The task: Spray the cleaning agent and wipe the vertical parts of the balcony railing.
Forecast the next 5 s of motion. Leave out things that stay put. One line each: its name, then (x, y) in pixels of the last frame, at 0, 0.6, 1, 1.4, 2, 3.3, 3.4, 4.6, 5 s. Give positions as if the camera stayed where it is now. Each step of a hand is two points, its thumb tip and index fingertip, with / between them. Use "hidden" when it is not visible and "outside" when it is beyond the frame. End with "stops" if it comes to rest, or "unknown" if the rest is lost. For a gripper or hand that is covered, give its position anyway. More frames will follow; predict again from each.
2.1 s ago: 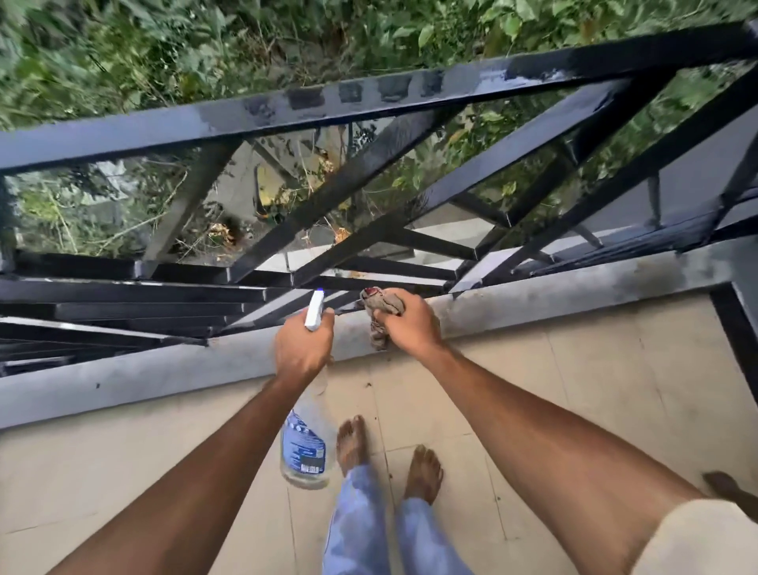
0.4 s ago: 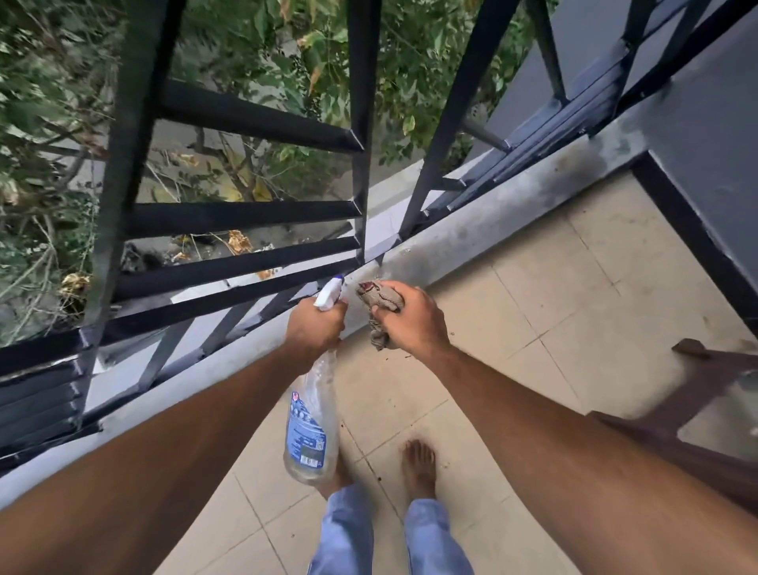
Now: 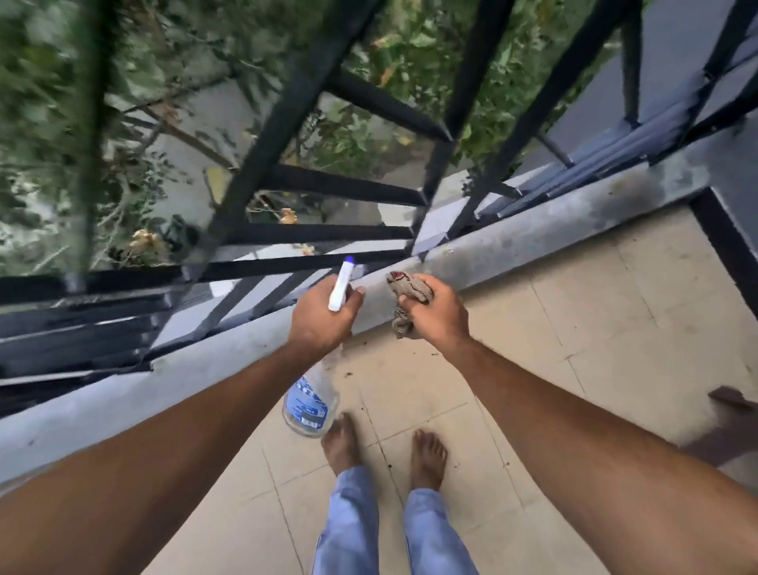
clear spray bottle with blue label: (316, 382) (151, 447) (163, 439) (187, 416) (213, 414) (290, 386) (289, 389) (232, 424) (245, 442)
brown cleaning cloth: (406, 298) (234, 288) (228, 294) (257, 277) (267, 267) (383, 260) (377, 268) (390, 275) (385, 278)
left hand: (363, 287)/(350, 302) (159, 317)/(158, 336) (179, 322)/(181, 332) (198, 314)/(201, 322) (221, 309)/(227, 314) (307, 312)/(309, 316) (309, 315)/(311, 318) (277, 302)/(272, 309) (262, 283)/(262, 318)
right hand: (400, 299)/(404, 282) (227, 295)/(225, 260) (231, 299)/(231, 258) (272, 284)/(257, 258) (280, 287)/(276, 246) (383, 275)/(384, 243) (379, 274)/(380, 244) (418, 285)/(379, 251) (409, 286)/(371, 251)

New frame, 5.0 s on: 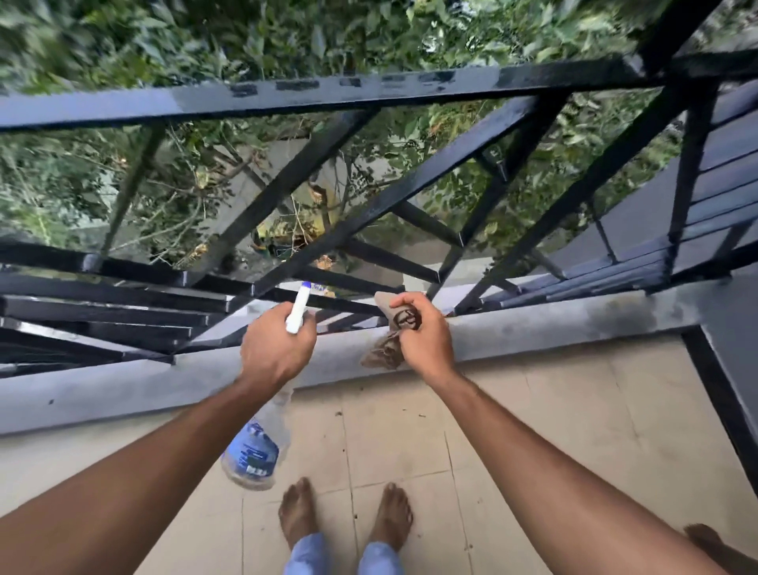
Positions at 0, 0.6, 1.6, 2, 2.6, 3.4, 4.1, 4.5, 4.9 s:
clear spray bottle with blue label: (265, 421) (311, 417) (366, 409) (345, 397) (250, 390) (237, 389) (239, 384) (254, 380) (267, 373)
brown cleaning cloth: (394, 328) (418, 333) (463, 346) (439, 338) (340, 282) (330, 285) (323, 275) (347, 277) (310, 287)
left hand: (310, 309)/(300, 334) (354, 316)/(348, 335) (414, 336)/(405, 352) (395, 321)/(382, 335) (288, 299)/(278, 314) (276, 303)/(269, 316) (284, 300)/(277, 310) (299, 301)/(292, 312) (295, 295)/(289, 301)
right hand: (410, 339)/(389, 307) (434, 335)/(411, 307) (479, 352)/(463, 325) (448, 350)/(432, 319) (357, 305)/(346, 278) (338, 303)/(333, 258) (313, 295)/(325, 268) (336, 279)/(347, 273) (300, 292)/(316, 268)

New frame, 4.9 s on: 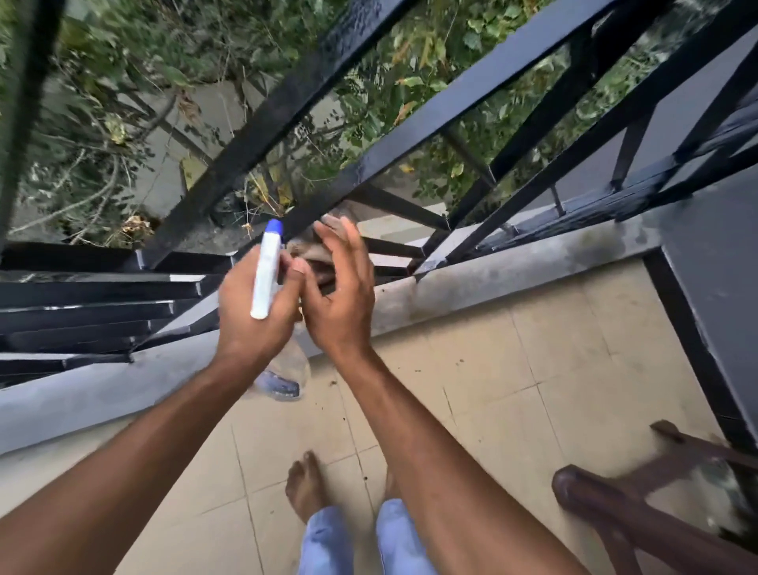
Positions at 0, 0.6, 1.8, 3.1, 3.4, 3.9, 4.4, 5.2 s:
clear spray bottle with blue label: (282, 365) (279, 378) (311, 358) (250, 393) (266, 395) (331, 417) (400, 395) (404, 390)
brown cleaning cloth: (313, 251) (330, 246) (409, 267) (358, 252) (327, 284) (447, 257) (451, 236) (469, 262)
left hand: (299, 263)/(293, 272) (312, 273)/(306, 287) (350, 283)/(350, 288) (292, 278)/(290, 285) (311, 270)/(303, 286) (387, 249)/(380, 276) (413, 228)/(408, 269) (433, 246)/(436, 270)
right hand: (302, 258)/(315, 226) (319, 257)/(330, 227) (417, 251)/(428, 258) (350, 255)/(359, 244) (312, 267)/(329, 259) (442, 239)/(455, 240) (446, 213)/(457, 215) (467, 243)/(475, 241)

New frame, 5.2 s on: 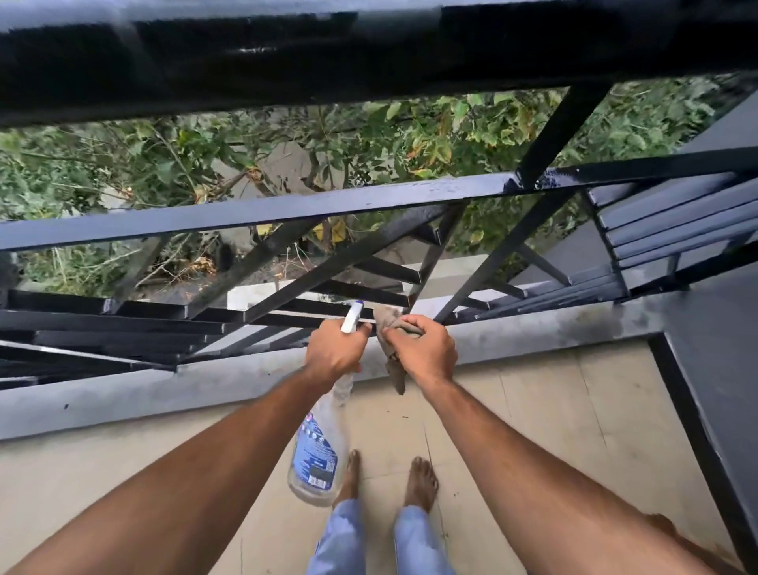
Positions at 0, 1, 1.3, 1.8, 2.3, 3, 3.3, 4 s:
clear spray bottle with blue label: (324, 421) (324, 397) (253, 405) (244, 396) (262, 393) (275, 390) (275, 391) (250, 395)
brown cleaning cloth: (390, 339) (401, 321) (340, 305) (366, 298) (381, 305) (392, 309) stops
left hand: (365, 325)/(362, 342) (375, 323)/(366, 338) (316, 321)/(306, 339) (288, 312)/(282, 327) (315, 313)/(306, 326) (333, 321)/(328, 329) (336, 326)/(328, 337) (308, 320)/(298, 332)
right hand: (388, 326)/(398, 324) (401, 313)/(409, 314) (324, 302)/(335, 285) (365, 301)/(371, 288) (380, 310)/(387, 295) (399, 306)/(403, 295) stops

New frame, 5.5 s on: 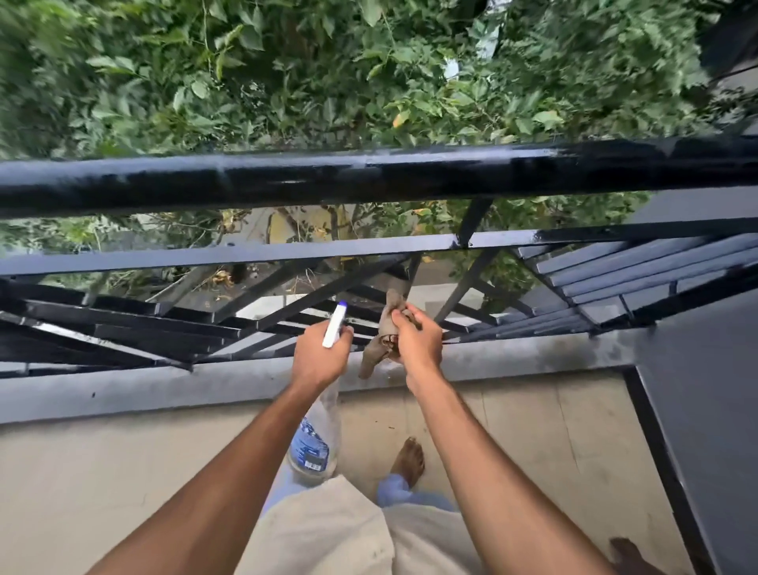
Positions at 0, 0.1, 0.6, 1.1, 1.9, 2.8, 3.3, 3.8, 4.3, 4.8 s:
clear spray bottle with blue label: (319, 418) (320, 413) (300, 408) (316, 401) (299, 384) (282, 377) (287, 379) (286, 376) (293, 379) (271, 389)
brown cleaning cloth: (385, 332) (383, 327) (379, 331) (396, 344) (368, 318) (379, 312) (382, 307) (383, 305) (376, 305) (361, 313)
left hand: (349, 328)/(341, 349) (356, 324)/(345, 347) (352, 324)/(341, 341) (379, 329)/(366, 345) (344, 322)/(344, 325) (334, 307)/(324, 315) (337, 315)/(329, 305) (338, 306)/(322, 302) (338, 301)/(338, 297) (325, 307)/(326, 314)
right hand: (392, 311)/(398, 304) (389, 305)/(393, 296) (391, 308)/(392, 303) (408, 321)/(405, 320) (372, 304)/(376, 292) (389, 307)/(385, 292) (390, 306)/(387, 296) (395, 308)/(395, 294) (384, 303)/(378, 297) (365, 302)/(369, 291)

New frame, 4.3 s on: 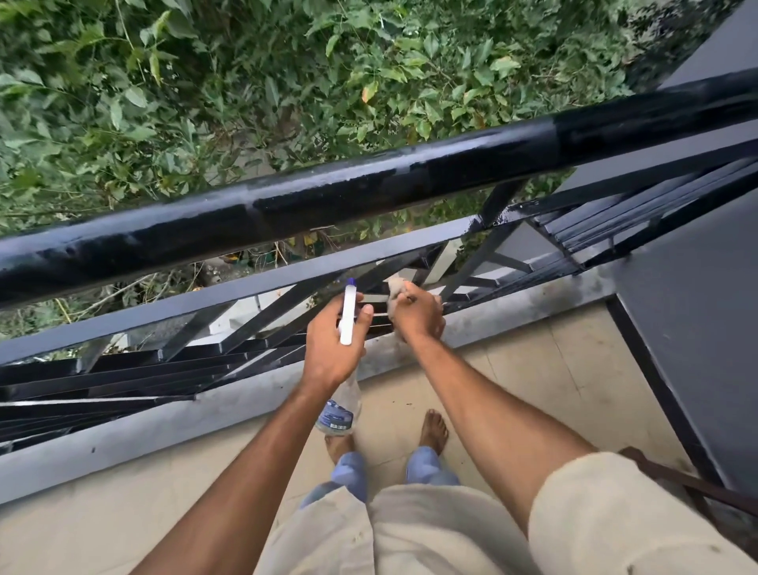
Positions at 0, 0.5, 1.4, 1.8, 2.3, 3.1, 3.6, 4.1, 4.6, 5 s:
clear spray bottle with blue label: (341, 398) (324, 414) (362, 416) (377, 416) (360, 401) (353, 389) (342, 381) (342, 382) (332, 398) (302, 442)
brown cleaning cloth: (396, 299) (383, 311) (448, 337) (454, 346) (420, 278) (417, 285) (423, 287) (418, 311) (413, 302) (411, 307)
left hand: (367, 307)/(365, 303) (358, 318)/(359, 324) (416, 322)/(405, 344) (428, 318)/(417, 341) (410, 311)/(402, 326) (407, 296)/(406, 309) (403, 299)/(395, 311) (400, 300)/(394, 310) (391, 314)/(384, 324) (337, 337)/(330, 350)
right hand: (404, 296)/(395, 290) (386, 299)/(386, 286) (451, 312)/(458, 301) (457, 320)/(462, 308) (417, 282)/(429, 263) (409, 281)/(422, 266) (420, 279)/(422, 268) (420, 276)/(420, 266) (416, 282)/(419, 265) (416, 286)/(425, 265)

